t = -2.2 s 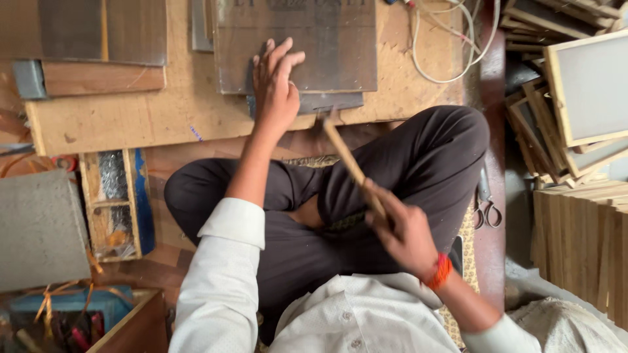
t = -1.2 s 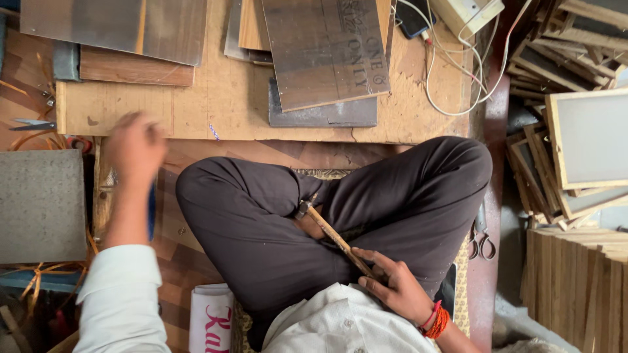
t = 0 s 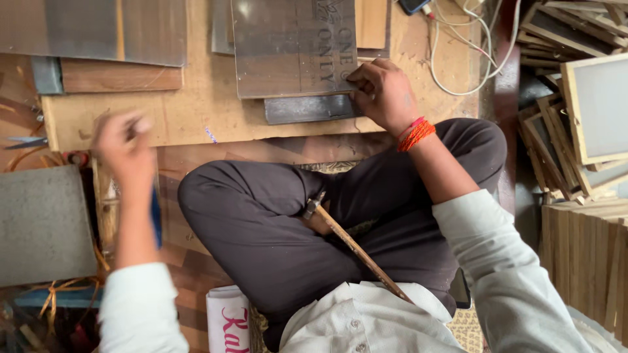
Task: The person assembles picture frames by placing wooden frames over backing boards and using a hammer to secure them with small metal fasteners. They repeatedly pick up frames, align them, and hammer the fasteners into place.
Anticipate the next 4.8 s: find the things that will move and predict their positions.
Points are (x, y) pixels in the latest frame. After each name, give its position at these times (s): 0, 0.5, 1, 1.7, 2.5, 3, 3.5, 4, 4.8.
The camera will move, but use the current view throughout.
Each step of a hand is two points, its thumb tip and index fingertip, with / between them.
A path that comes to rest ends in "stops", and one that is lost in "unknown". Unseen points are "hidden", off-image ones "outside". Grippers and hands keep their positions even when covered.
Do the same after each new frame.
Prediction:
wooden-handled hammer: (355, 248) (355, 248) (355, 248) (384, 157) (384, 119) (383, 123) (381, 130) (399, 123) (359, 149)
dark glossy panel printed ONE & ONLY: (296, 39) (287, 44) (285, 49) (287, 52) (287, 37) (288, 46) (289, 38) (297, 32) (311, 38)
left hand: (144, 120)/(138, 115) (323, 78)/(323, 72) (333, 79)/(330, 73) (345, 87)/(341, 81) (338, 90)/(336, 86) (329, 79)/(339, 61) (325, 78)/(334, 57) (226, 76)/(215, 60) (136, 184)/(134, 172)
right hand: (356, 96)/(352, 79) (340, 100)/(342, 86) (343, 96)/(342, 80) (393, 197)/(401, 163) (398, 169)/(403, 135) (398, 167)/(401, 141) (389, 180)/(395, 140) (396, 172)/(411, 138) (368, 193)/(371, 158)

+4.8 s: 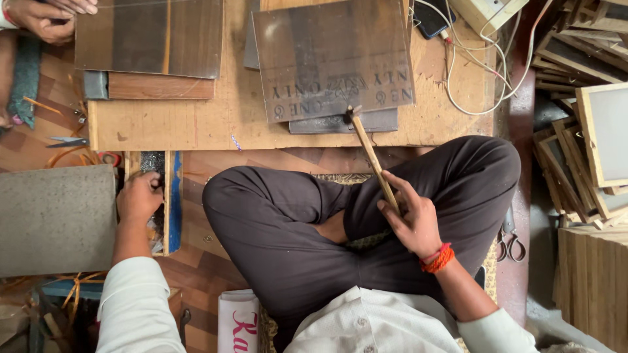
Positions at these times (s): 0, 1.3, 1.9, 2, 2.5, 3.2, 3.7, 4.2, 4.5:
wooden-handled hammer: (374, 162) (392, 150) (373, 144) (379, 137) (373, 142) (423, 265) (396, 237) (402, 168) (449, 143)
dark glossy panel printed ONE & ONLY: (334, 57) (335, 71) (332, 68) (330, 67) (331, 64) (336, 65) (331, 64) stops
left hand: (161, 185)/(160, 174) (339, 104)/(337, 102) (334, 110)/(331, 106) (332, 108)/(330, 104) (320, 101)/(325, 69) (321, 125)/(343, 97) (248, 134)/(245, 110) (164, 180)/(160, 167) (157, 179)/(155, 179)
right hand: (381, 205)/(385, 170) (401, 198)/(406, 170) (385, 190)/(390, 164) (390, 192)/(396, 165) (389, 193)/(389, 168) (423, 334)/(436, 296) (400, 293)/(411, 258) (398, 222)/(412, 190) (438, 190)/(457, 159)

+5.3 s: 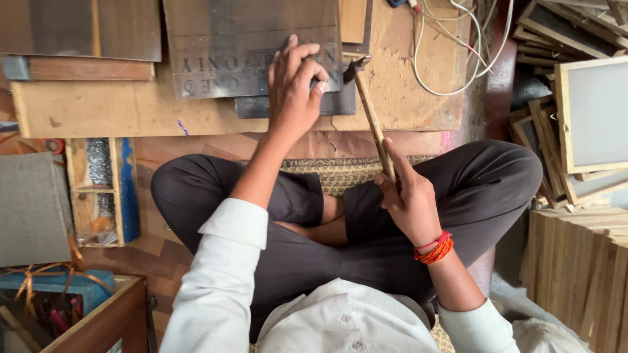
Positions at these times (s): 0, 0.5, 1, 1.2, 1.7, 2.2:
wooden-handled hammer: (375, 125) (357, 112) (354, 116) (363, 121) (346, 112) (372, 134)
dark glossy panel printed ONE & ONLY: (253, 41) (241, 46) (245, 32) (245, 37) (243, 28) (246, 16)
left hand: (322, 81)/(322, 78) (312, 78)/(305, 77) (310, 79)/(306, 75) (295, 73)/(307, 52) (293, 70)/(305, 39) (332, 76)/(312, 42)
right hand: (378, 179)/(387, 141) (371, 167)/(374, 142) (371, 172)/(371, 147) (369, 169)/(372, 154) (368, 175)/(368, 149) (378, 185)/(387, 152)

